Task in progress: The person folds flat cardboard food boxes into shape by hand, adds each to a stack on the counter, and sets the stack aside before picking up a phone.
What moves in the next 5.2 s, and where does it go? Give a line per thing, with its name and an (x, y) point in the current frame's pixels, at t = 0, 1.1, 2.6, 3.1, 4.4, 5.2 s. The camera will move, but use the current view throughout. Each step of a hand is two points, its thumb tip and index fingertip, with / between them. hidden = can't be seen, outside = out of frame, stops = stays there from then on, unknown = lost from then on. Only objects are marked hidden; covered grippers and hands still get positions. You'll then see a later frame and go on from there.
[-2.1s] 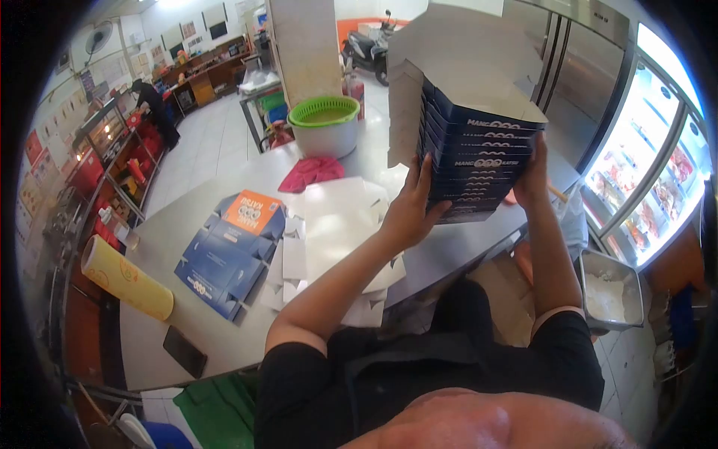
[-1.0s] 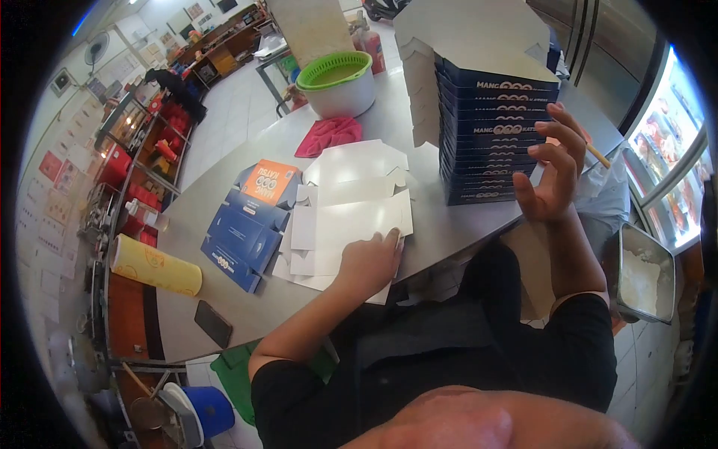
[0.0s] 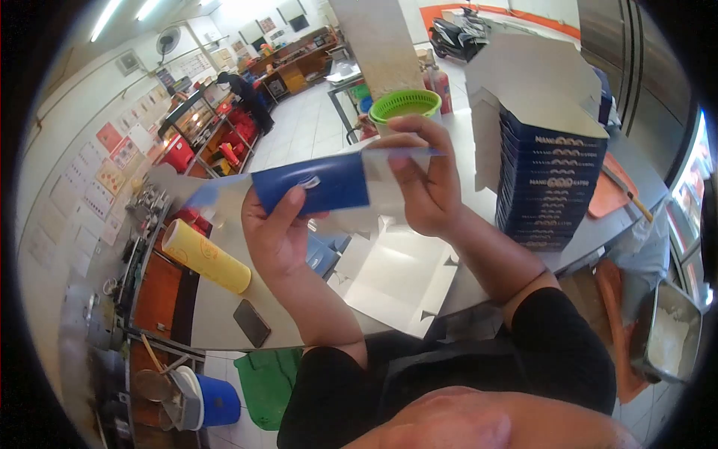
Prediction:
navy and orange cardboard food box: (314, 185) (354, 152) (356, 114) (290, 123) (367, 121) (372, 125)
left hand: (292, 195)/(283, 167) (348, 158)/(340, 132) (354, 155)/(310, 123) (351, 165)/(263, 145) (398, 165)/(362, 142) (396, 181)/(390, 142)
right hand: (389, 164)/(393, 121) (374, 188)/(378, 127) (402, 112)/(395, 128) (395, 118)/(384, 108) (381, 152)/(387, 153) (403, 142)/(385, 138)

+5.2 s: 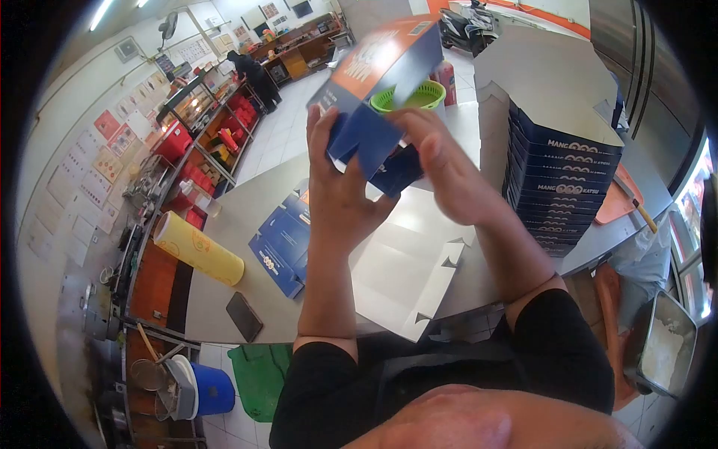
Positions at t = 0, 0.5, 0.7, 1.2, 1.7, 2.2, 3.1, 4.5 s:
stack of nested navy food boxes: (558, 185) (558, 185) (558, 185) (558, 185) (558, 185) (569, 201) (569, 216) (559, 210)
navy and orange cardboard food box: (370, 118) (405, 192) (402, 170) (406, 153) (594, 123) (634, 104) (560, 95) (540, 111)
left hand: (394, 181)/(388, 140) (415, 253)/(418, 201) (405, 235)/(411, 187) (411, 223)/(414, 196) (551, 247)/(452, 141) (546, 137)/(541, 133) (570, 179)/(573, 165) (561, 170)/(556, 160)
right hand: (402, 142)/(383, 135) (412, 164)/(423, 150) (407, 161)/(430, 149) (409, 183)/(427, 176) (570, 141)/(575, 69) (605, 67)/(601, 48) (545, 111)/(550, 78) (532, 120)/(525, 94)

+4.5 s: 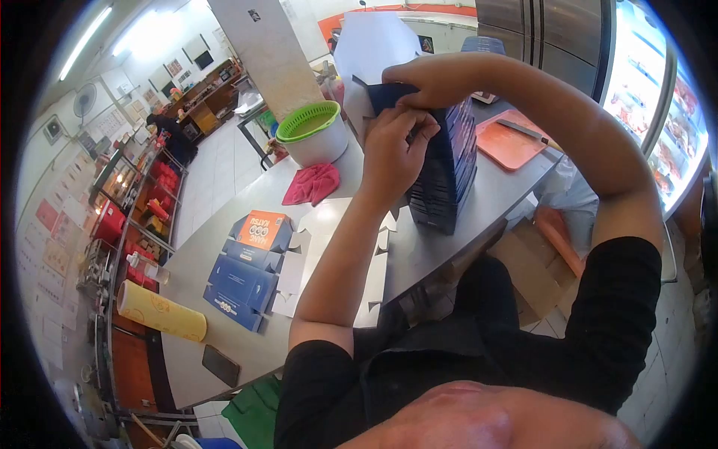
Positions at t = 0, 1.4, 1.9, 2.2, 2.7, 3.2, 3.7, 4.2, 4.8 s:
stack of nested navy food boxes: (442, 159) (449, 160) (428, 146) stops
navy and orange cardboard food box: (395, 90) (415, 93) (404, 92) stops
navy and orange cardboard food box: (365, 269) (365, 269) (365, 269) (365, 269) (327, 263) (328, 265) (275, 253) (221, 234) (274, 249)
flat white-backed cardboard box blank: hidden hidden hidden hidden hidden hidden hidden (168, 199) (223, 240)
left hand: (433, 129)/(426, 123) (448, 141)/(436, 103) (443, 171)/(409, 118) (406, 259)/(390, 216) (369, 297)/(352, 292) (365, 291)/(357, 297) (260, 255)/(268, 262) (214, 247)/(221, 226) (272, 247)/(269, 229)
right hand: (397, 100)/(389, 83) (432, 70)/(430, 65) (416, 57)/(418, 51) (404, 95)/(403, 85) (396, 221)/(384, 196) (407, 280)/(398, 267) (379, 295)/(352, 273) (298, 280)/(256, 232) (299, 243)/(286, 223)

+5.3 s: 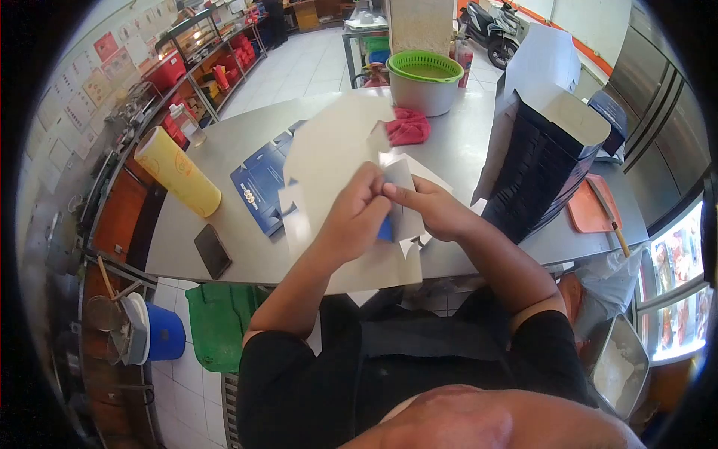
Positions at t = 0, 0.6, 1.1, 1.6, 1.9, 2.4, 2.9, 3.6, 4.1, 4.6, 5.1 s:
navy and orange cardboard food box: (393, 202) (316, 148) (337, 94) (354, 86) (361, 82) (365, 69) (409, 67) (392, 96) (372, 89) (402, 75) (371, 63)
flat white-backed cardboard box blank: (334, 185) (372, 198) stops
left hand: (385, 200)/(382, 191) (306, 154)/(239, 117) (296, 73)/(309, 64) (340, 96)/(334, 77) (343, 88)/(333, 67) (363, 82)/(333, 55) (388, 96)/(389, 65) (362, 122)/(344, 94) (346, 115)/(349, 81) (368, 107)/(394, 99) (284, 61)/(294, 45)
right hand: (386, 186)/(377, 184) (358, 247)/(361, 156) (403, 124)/(399, 88) (389, 162)/(378, 119) (409, 159)/(395, 110) (402, 125)/(401, 88) (396, 111)/(458, 72) (425, 75)/(423, 63) (418, 74)/(427, 72) (408, 87)/(409, 75) (462, 65)/(413, 75)

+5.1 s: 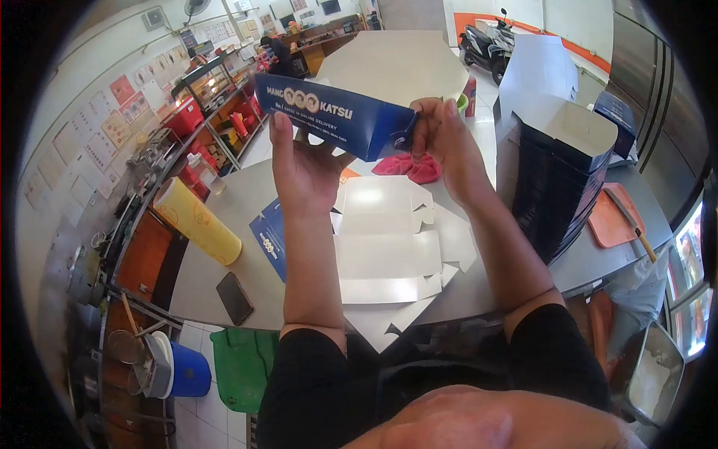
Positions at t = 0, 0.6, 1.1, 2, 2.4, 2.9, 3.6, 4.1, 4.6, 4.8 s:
navy and orange cardboard food box: (359, 110) (323, 108) (436, 195) (370, 137) (353, 135) (361, 123) (401, 196) (407, 164) (648, 169) (653, 93)
left hand: (276, 117)/(288, 98) (366, 152)/(274, 88) (403, 259)/(441, 197) (398, 165)/(376, 139) (375, 145)/(340, 129) (389, 159)/(381, 136) (407, 259)/(417, 224) (404, 225)/(420, 192) (483, 273)/(439, 209) (552, 217)/(568, 150)
right hand: (452, 97)/(407, 115) (429, 126)/(414, 79) (536, 122)/(467, 86) (399, 165)/(393, 152) (415, 132)/(419, 138) (402, 145)/(419, 149) (427, 186)/(447, 187) (428, 181)/(433, 160) unknown

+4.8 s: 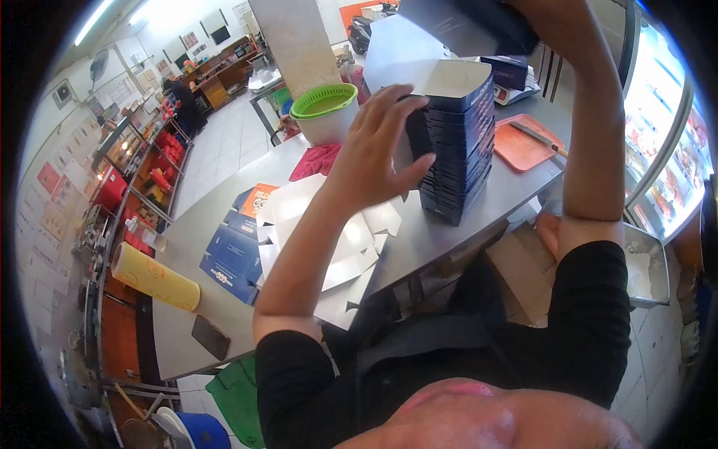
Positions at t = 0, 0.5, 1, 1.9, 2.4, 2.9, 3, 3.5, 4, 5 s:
stack of nested navy food boxes: (455, 148) (472, 152) (473, 155) (467, 153) (471, 149) (480, 144) (481, 145) (481, 144) (470, 137) (466, 131)
navy and orange cardboard food box: (471, 22) (421, 64) (420, 71) (426, 74) (448, 68) (448, 63) (449, 65) (458, 64) (466, 69) (464, 65)
left hand: (429, 155)/(422, 99) (467, 110)/(470, 99) (465, 108)/(458, 104) (455, 110)/(443, 103) (465, 114)/(448, 92) (477, 107)/(467, 76) (478, 109)/(469, 79) (490, 118)/(463, 74) (437, 74)/(425, 64) (390, 242)/(374, 209)
right hand: outside (416, 79)/(414, 51) (417, 78)/(419, 59) (437, 83)/(427, 63) (444, 37)/(440, 33) (472, 42)/(472, 42) (474, 42)/(473, 43) (495, 29)/(483, 30) (510, 94)/(499, 82) (526, 136)/(533, 103)

